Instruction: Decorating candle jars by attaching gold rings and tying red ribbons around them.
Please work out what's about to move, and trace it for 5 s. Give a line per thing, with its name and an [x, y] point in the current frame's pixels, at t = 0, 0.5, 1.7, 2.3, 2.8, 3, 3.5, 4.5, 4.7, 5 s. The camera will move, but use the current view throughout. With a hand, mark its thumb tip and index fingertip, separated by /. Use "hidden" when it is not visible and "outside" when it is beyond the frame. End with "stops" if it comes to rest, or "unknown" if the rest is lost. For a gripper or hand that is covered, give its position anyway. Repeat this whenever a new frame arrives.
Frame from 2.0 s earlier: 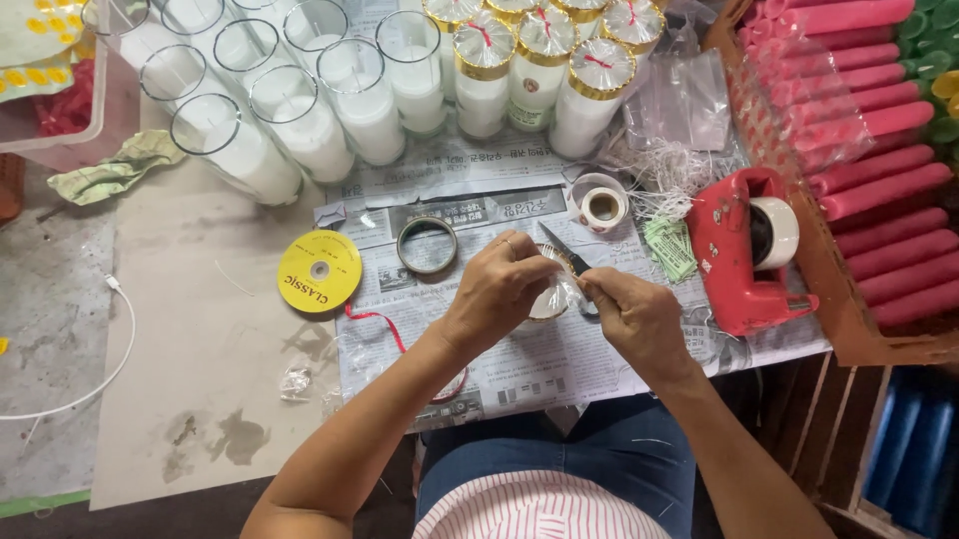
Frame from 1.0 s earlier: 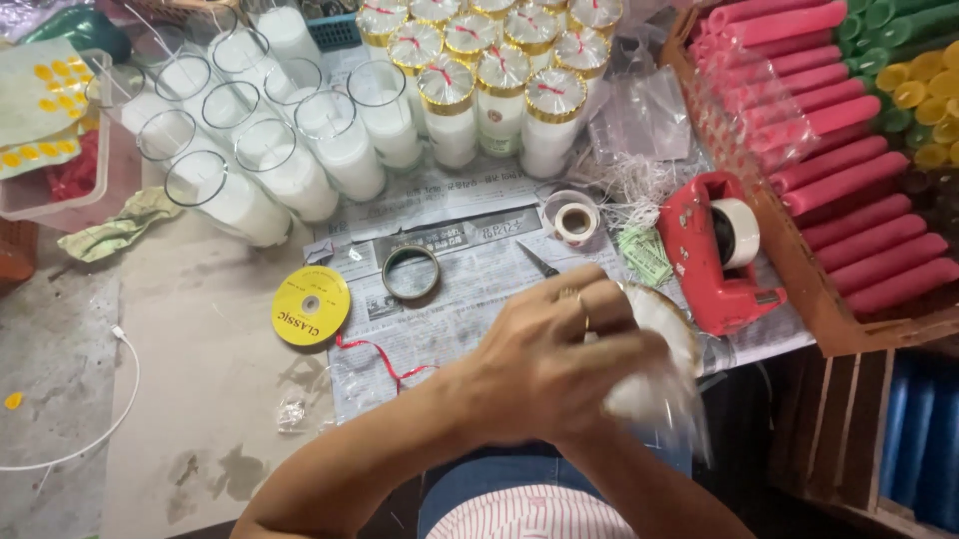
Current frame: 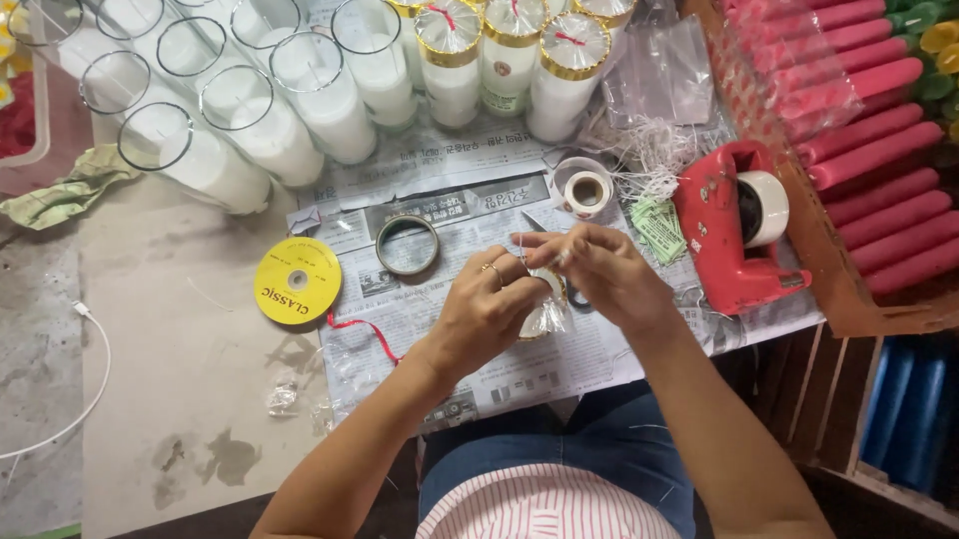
white candle jar with gold ring and clear wrap: [539, 307] [535, 288] [602, 398] [557, 314] [536, 318] [548, 317] [553, 309] [521, 315] [528, 314] [518, 304]
left hand: [550, 283]/[545, 297] [530, 274]/[541, 285] [624, 405]/[608, 399] [541, 285]/[537, 304] [545, 288]/[527, 294] [558, 281]/[540, 285] [548, 275]/[536, 269] [509, 299]/[514, 300] [495, 290]/[507, 289] [502, 286]/[511, 288]
right hand: [574, 240]/[564, 270] [601, 263]/[594, 282] [636, 292]/[636, 322] [570, 363]/[562, 375] [554, 374]/[546, 384] [540, 383]/[536, 395] [534, 389]/[533, 403] [504, 252]/[500, 276] [505, 255]/[514, 270] [508, 235]/[509, 229]

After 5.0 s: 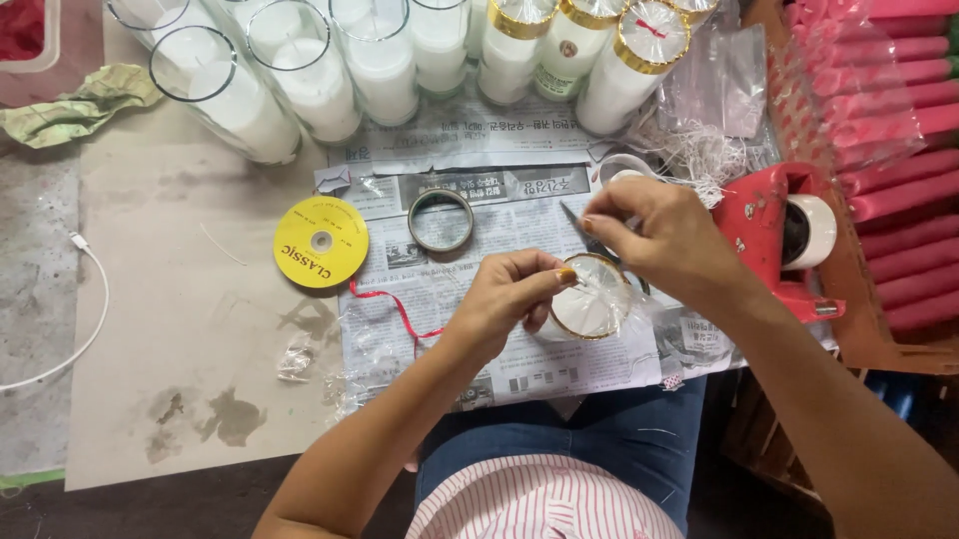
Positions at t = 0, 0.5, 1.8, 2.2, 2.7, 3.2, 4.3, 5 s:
black-handled scissors: [586, 237] [586, 237] [586, 237] [586, 237] [598, 256] [692, 427] [641, 278] [616, 236]
thin red ribbon: [411, 329] [411, 329] [411, 329] [411, 329] [411, 329] [411, 329] [411, 329] [451, 310]
left hand: [566, 276]/[572, 279] [556, 275]/[555, 283] [575, 326]/[579, 329] [586, 348]/[583, 353] [547, 258]/[543, 268] [562, 289]/[556, 294] [535, 422]/[518, 423] [504, 355]/[498, 352]
right hand: [583, 224]/[583, 219] [575, 242]/[586, 240] [617, 205]/[627, 220] [612, 231]/[610, 235] [614, 316]/[617, 293] [721, 487]/[629, 430] [633, 311]/[639, 270] [554, 422]/[533, 403]

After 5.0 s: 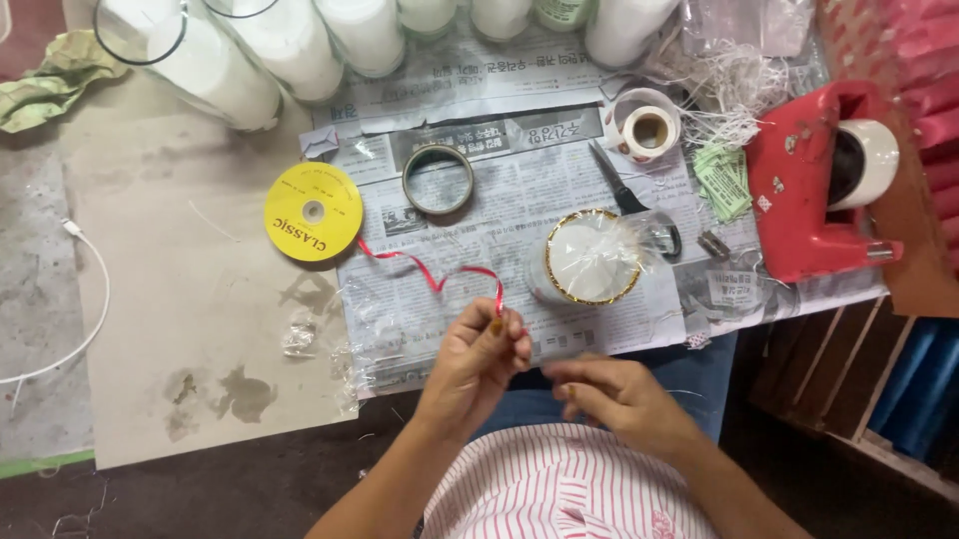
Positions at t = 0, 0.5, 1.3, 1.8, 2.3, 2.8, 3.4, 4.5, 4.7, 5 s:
thin red ribbon: [445, 281] [522, 293] [467, 261] [453, 234] [453, 216] [447, 183] [462, 182] [457, 197] stops
left hand: [506, 327]/[500, 323] [553, 358]/[560, 354] [589, 286]/[589, 286] [579, 255]/[603, 254] [578, 226]/[593, 235] [611, 178]/[611, 171] [583, 224]/[578, 228] [580, 235]/[584, 225] [590, 225]/[583, 236] [582, 234]/[579, 250]
right hand: [566, 392]/[544, 372] [590, 346]/[588, 346] [631, 293]/[629, 295] [639, 223]/[636, 225] [595, 219]/[589, 219] [593, 224]/[586, 228] [596, 223]/[589, 226] [594, 233]/[593, 223] [602, 223]/[591, 220] [588, 196]/[578, 203]

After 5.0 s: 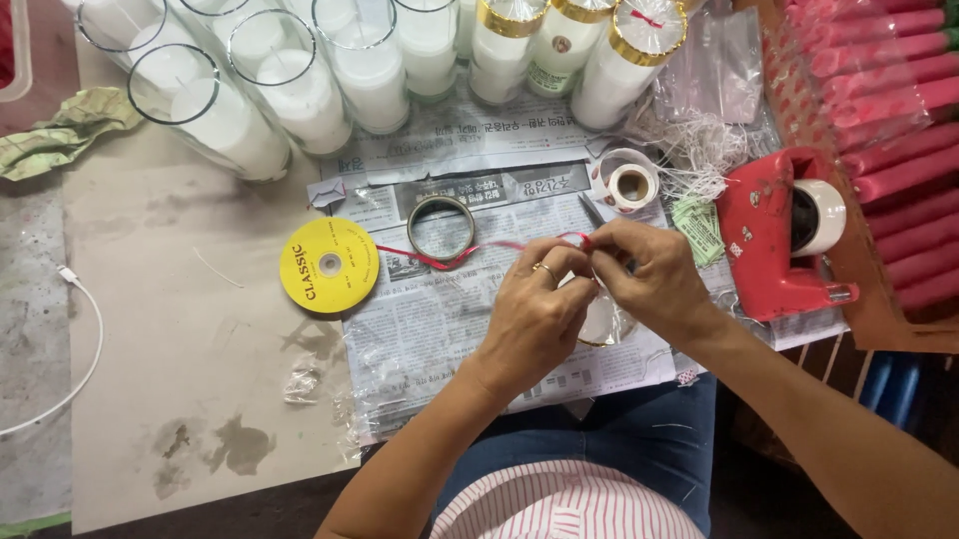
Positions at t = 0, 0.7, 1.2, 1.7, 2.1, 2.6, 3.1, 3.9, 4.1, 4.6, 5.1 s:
white candle jar with gold ring and clear wrap: [599, 314] [599, 314] [611, 308] [601, 307] [601, 307] [601, 307] [607, 303] [608, 320] [616, 322] [600, 307] [596, 169]
black-handled scissors: [593, 214] [609, 241] [616, 253] [702, 428] [621, 378] [610, 364] [743, 374] [668, 311] [674, 317] [632, 292] [615, 291]
thin red ribbon: [479, 247] [517, 247] [473, 281] [458, 278] [455, 276] [456, 277] [440, 280] stops
left hand: [590, 283]/[587, 298] [590, 308]/[579, 321] [631, 348]/[613, 255] [582, 297]/[578, 296] [566, 295]/[557, 301] [572, 296]/[559, 306] [639, 320]/[605, 253] [627, 277]/[634, 287] [650, 286]/[651, 299] [545, 367]/[524, 261] [637, 212]/[573, 120]
right hand: [591, 248]/[583, 254] [589, 238]/[583, 234] [634, 290]/[634, 268] [728, 491]/[641, 413] [644, 423]/[583, 391] [622, 400]/[575, 364] [711, 417]/[717, 348] [674, 373]/[658, 289] [701, 354]/[660, 301] [638, 325]/[639, 288] [636, 331]/[625, 286]

